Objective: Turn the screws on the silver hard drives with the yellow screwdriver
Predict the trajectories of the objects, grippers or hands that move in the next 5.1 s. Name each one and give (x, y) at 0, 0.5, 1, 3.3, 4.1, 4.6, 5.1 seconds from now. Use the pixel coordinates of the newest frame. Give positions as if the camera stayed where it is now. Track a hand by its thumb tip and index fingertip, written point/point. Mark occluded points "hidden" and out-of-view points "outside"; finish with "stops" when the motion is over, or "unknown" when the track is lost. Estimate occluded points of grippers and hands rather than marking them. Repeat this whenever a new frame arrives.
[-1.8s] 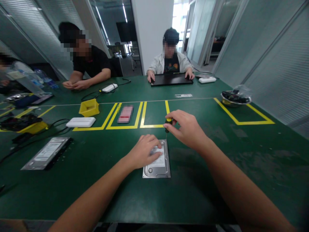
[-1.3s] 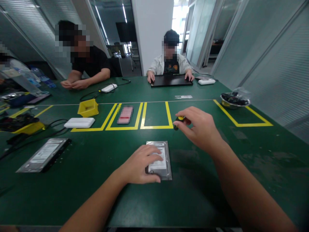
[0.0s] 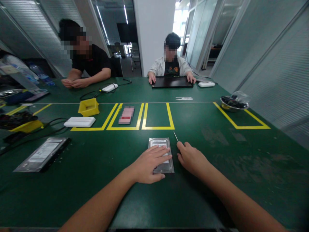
right hand: (181, 153)/(179, 148) (181, 153)/(184, 150) (212, 145)/(216, 145) (264, 137)/(265, 140) unknown

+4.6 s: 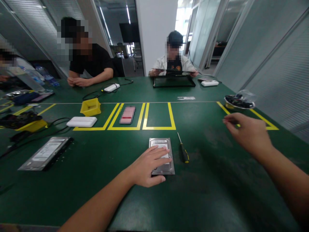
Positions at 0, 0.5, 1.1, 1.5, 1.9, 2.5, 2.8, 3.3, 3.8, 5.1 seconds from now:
small metal screw: hidden hidden (160, 151) (157, 154) (157, 155) (159, 155) (159, 155) (159, 156) (158, 157) (150, 154)
left hand: (164, 181)/(172, 161) (161, 179)/(171, 163) (161, 167)/(162, 157) (156, 156)/(156, 153) (156, 158)/(158, 154) (156, 159)/(159, 157) (156, 159)/(159, 157) (157, 159)/(159, 157) (156, 158)/(158, 158) (148, 153)/(148, 155)
right hand: (227, 121)/(225, 120) (163, 162)/(158, 161) (161, 151)/(163, 149) (159, 156)/(161, 152) (159, 156)/(162, 154) (160, 155)/(163, 154) (159, 155)/(164, 155) (159, 155)/(165, 156) (160, 155)/(165, 155) (155, 170)/(156, 171)

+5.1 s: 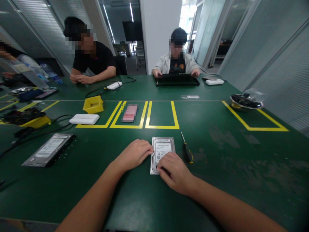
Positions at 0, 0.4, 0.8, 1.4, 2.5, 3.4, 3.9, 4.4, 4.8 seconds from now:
yellow and black screwdriver: (187, 150) (187, 150) (187, 150) (183, 141) (182, 142) (165, 132) (156, 140) (157, 139) (159, 138)
right hand: (159, 169)/(159, 171) (159, 170)/(159, 171) (159, 170)/(159, 171) (187, 139)/(183, 136) (185, 151)/(184, 144) (170, 125)/(168, 118) (159, 135)/(157, 131) (159, 134)/(158, 130) (160, 131)/(161, 129)

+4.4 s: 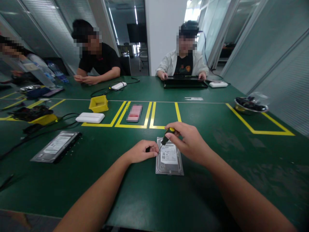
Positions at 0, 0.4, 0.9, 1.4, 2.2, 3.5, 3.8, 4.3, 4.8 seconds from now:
yellow and black screwdriver: (166, 139) (167, 138) (167, 138) (164, 139) (160, 142) (158, 143) (157, 145) (156, 146) (155, 148)
right hand: (168, 134)/(165, 130) (168, 131)/(169, 130) (167, 131)/(172, 132) (167, 137)/(164, 130) (165, 139)/(154, 137) (163, 143)/(154, 141) (161, 144)/(154, 140) (159, 141)/(148, 140) (158, 143)/(148, 140)

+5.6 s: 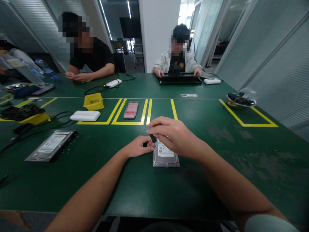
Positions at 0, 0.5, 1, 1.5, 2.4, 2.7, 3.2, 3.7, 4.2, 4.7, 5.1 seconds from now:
left hand: (154, 149)/(153, 148) (153, 148)/(152, 149) (153, 147)/(152, 149) (154, 147)/(152, 148) (156, 155)/(154, 148) (158, 157)/(155, 146) (158, 156)/(155, 147) (158, 156)/(155, 146) (158, 156)/(158, 144) (158, 157)/(155, 146) (158, 156)/(151, 148)

